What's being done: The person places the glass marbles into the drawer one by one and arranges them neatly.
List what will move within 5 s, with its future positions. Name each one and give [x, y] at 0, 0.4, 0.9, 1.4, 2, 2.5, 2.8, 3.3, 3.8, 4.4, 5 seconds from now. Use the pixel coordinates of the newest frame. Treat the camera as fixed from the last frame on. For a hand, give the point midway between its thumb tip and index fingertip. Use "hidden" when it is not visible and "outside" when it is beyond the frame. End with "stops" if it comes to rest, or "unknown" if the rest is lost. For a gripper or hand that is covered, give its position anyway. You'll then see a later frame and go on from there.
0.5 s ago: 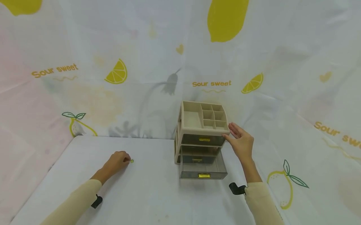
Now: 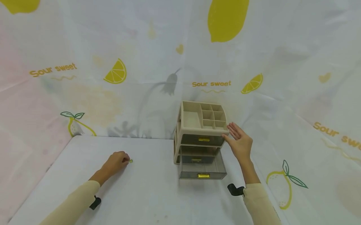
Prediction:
clear glass marble: hidden hidden [149, 151] [167, 150] [188, 152] [200, 159] [205, 163] hidden hidden hidden hidden
left hand: [125, 163] [127, 159] [146, 153] [164, 152] [185, 153] [197, 162] [202, 165] [206, 172] [209, 174] [207, 174] [205, 169]

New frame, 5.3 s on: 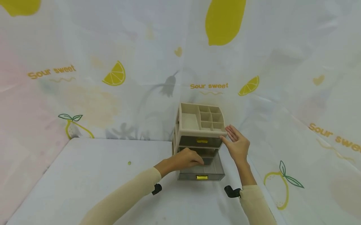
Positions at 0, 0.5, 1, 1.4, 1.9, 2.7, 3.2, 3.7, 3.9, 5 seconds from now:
yellow-green glass marble: [129, 163] [129, 163] hidden hidden hidden hidden hidden [130, 163] [130, 161] [161, 151]
left hand: [199, 166] [178, 160] [153, 158] [135, 158] [126, 161] [127, 163] [127, 163] [126, 163] [127, 162] [158, 152]

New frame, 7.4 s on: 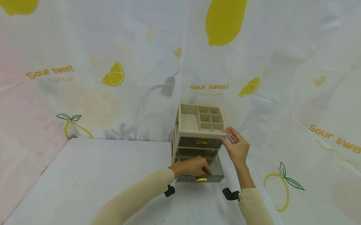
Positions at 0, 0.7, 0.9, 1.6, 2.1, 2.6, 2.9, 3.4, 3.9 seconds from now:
left hand: [207, 176] [207, 178] [207, 178] [207, 178] [206, 173] [209, 176] [204, 185] [203, 187] unknown

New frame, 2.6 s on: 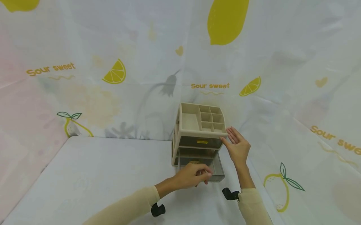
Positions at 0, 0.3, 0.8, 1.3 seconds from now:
left hand: [209, 176] [204, 185] [203, 187] unknown

